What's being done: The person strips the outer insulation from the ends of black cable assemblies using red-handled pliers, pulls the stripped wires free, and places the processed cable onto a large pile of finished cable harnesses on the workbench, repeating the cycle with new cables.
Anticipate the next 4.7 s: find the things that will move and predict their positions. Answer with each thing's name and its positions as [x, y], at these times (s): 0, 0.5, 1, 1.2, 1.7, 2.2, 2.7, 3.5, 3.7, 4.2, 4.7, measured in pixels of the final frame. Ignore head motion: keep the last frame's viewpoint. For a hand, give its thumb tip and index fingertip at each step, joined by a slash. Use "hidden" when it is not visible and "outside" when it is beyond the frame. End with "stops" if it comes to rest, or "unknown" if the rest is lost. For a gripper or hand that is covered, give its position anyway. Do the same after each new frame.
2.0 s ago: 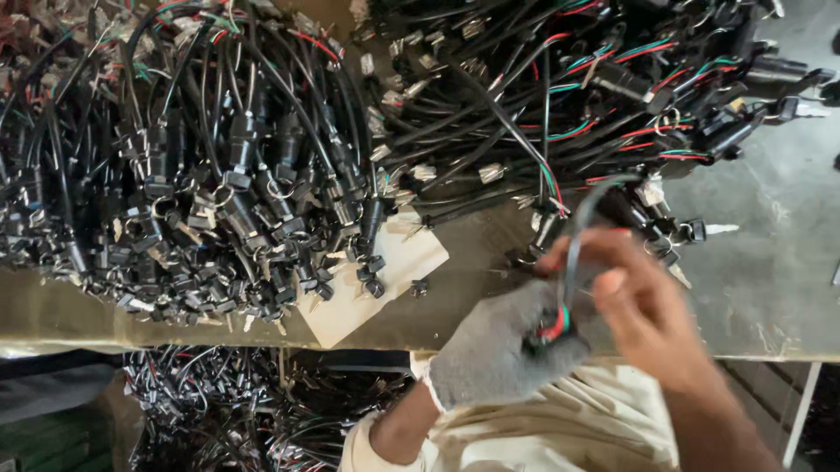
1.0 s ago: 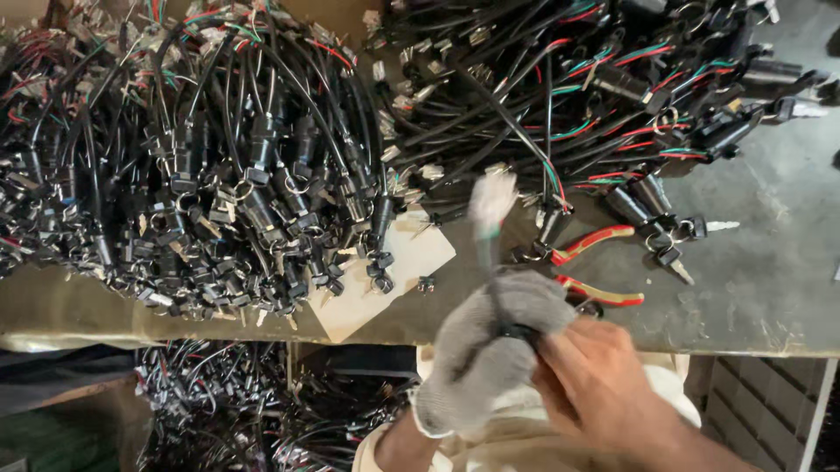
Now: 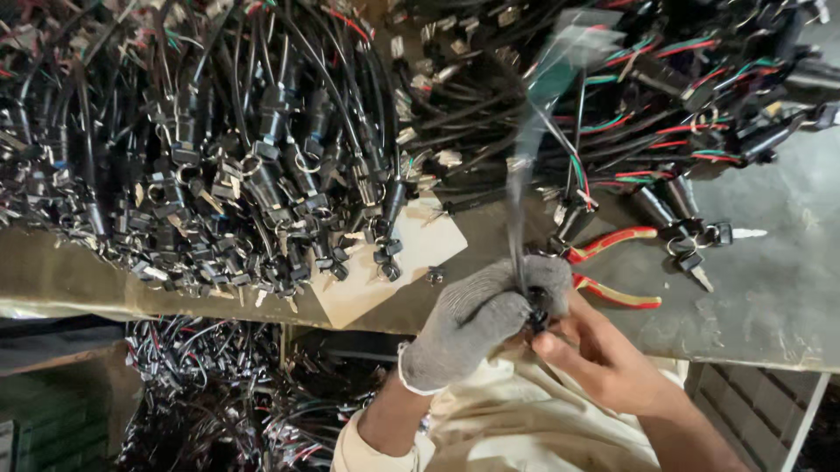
red-handled pliers: [588, 266] [588, 266] [588, 266] [588, 266] [588, 266] [588, 266] [588, 266] [600, 320] [600, 331] [589, 326] [590, 331]
black key-switch cable assembly: [521, 262] [484, 320] [484, 320] [483, 299] [509, 278] [514, 361] [515, 249] [608, 277] [611, 287] [588, 262] [594, 257]
left hand: [514, 307]/[536, 286] [533, 341]/[515, 303] [554, 333]/[541, 306] [541, 323]/[531, 279] [560, 345]/[564, 301] [563, 380]/[567, 368] [530, 316]/[538, 280] [575, 366]/[559, 281] [572, 383]/[565, 295] [558, 355]/[538, 283] [533, 340]/[532, 286]
right hand: [548, 326]/[531, 281] [564, 331]/[559, 292] [561, 329]/[562, 294] [552, 333]/[555, 293] [562, 338]/[543, 328] [568, 382]/[530, 343] [550, 339]/[578, 273] [580, 332]/[579, 281] [582, 336]/[582, 289] [563, 333]/[574, 293] [579, 337]/[592, 315]

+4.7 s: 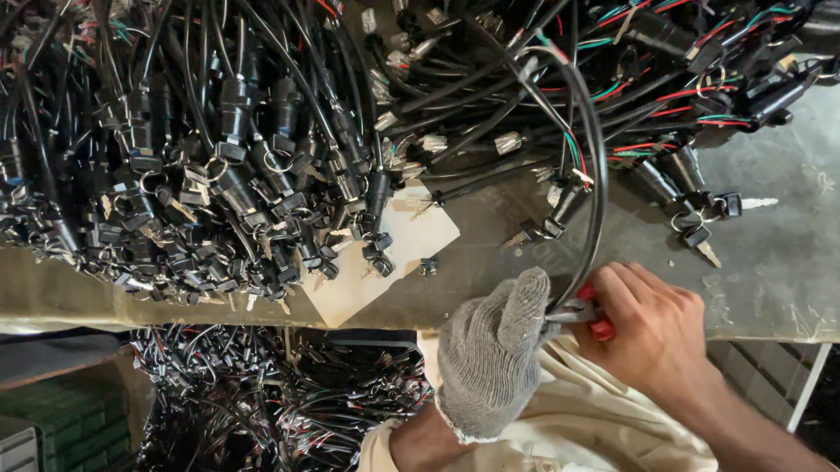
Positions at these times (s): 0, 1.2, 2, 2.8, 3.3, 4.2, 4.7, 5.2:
red-handled pliers: [593, 313] [587, 323] [592, 262] stops
black key-switch cable assembly: [595, 236] [594, 303] hidden hidden hidden hidden hidden hidden
black key-switch cable assembly: [559, 122] [559, 122] [559, 122] [558, 131] [568, 152] [511, 385] [578, 356] [661, 343]
heap of black key-switch harnesses: [186, 140] [186, 140] [186, 140] [90, 148] [132, 139] stops
left hand: [534, 325]/[530, 273] [542, 349]/[544, 275] [392, 165]/[355, 94] [300, 121]/[283, 95] [448, 229]/[429, 158] [474, 289]/[516, 267] [585, 372]/[577, 322] [576, 374]/[589, 365]
right hand: [582, 317]/[594, 295] [546, 320]/[565, 294] [554, 185]/[595, 159] [594, 198]/[621, 190] [601, 224]/[612, 200] [546, 374]/[532, 347] [633, 326]/[609, 296] [762, 250]/[733, 243]

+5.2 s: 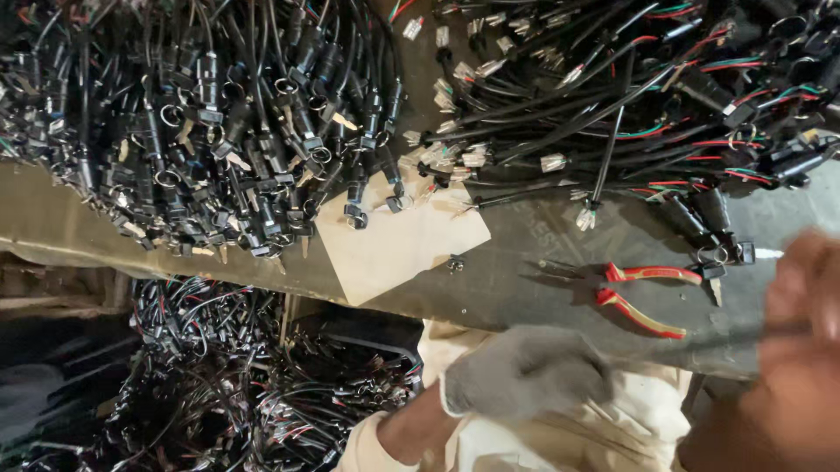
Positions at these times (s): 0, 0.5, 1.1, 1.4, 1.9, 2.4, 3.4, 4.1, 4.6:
red-handled pliers: [617, 286] [617, 286] [617, 286] [617, 286] [617, 286] [617, 286] [604, 320] [590, 325] [593, 331]
black key-switch cable assembly: [682, 347] [502, 286] [503, 293] [532, 245] [513, 287] [565, 238] [658, 240] [617, 234] [626, 240]
left hand: [586, 386]/[598, 382] [554, 307]/[553, 285] [561, 335]/[554, 298] [568, 321]/[558, 274] [574, 356]/[589, 320] [582, 327]/[590, 312] [551, 332]/[559, 291] [555, 352]/[543, 277] [525, 332]/[536, 286]
right hand: [775, 296]/[749, 286] [564, 334]/[578, 294] [571, 336]/[574, 294] [580, 326]/[562, 301] [562, 347]/[547, 326] [580, 340]/[567, 307] [589, 324]/[589, 286] [578, 332]/[587, 299] [578, 343]/[597, 320]

